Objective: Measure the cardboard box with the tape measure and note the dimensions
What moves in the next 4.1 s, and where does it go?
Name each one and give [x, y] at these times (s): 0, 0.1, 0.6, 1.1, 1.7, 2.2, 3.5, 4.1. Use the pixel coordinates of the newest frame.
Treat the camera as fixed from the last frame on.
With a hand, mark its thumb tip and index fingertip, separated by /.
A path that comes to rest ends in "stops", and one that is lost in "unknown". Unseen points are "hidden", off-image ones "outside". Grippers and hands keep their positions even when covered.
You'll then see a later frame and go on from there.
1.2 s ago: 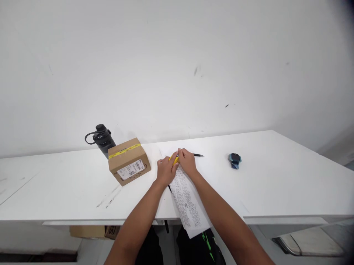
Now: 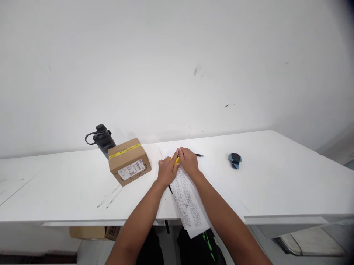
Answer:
yellow tape measure: [175, 159] [176, 159] [176, 158] [171, 157] [170, 157] hidden [95, 197] [154, 182]
small cardboard box with yellow tape and white label: [129, 162] [129, 162] [129, 162] [129, 162] [128, 166] [124, 212] [106, 234] [106, 234]
right hand: [180, 149]/[177, 154] [179, 148]/[176, 153] [181, 148]/[176, 153] [179, 149]/[176, 151] [169, 156]/[166, 158] unknown

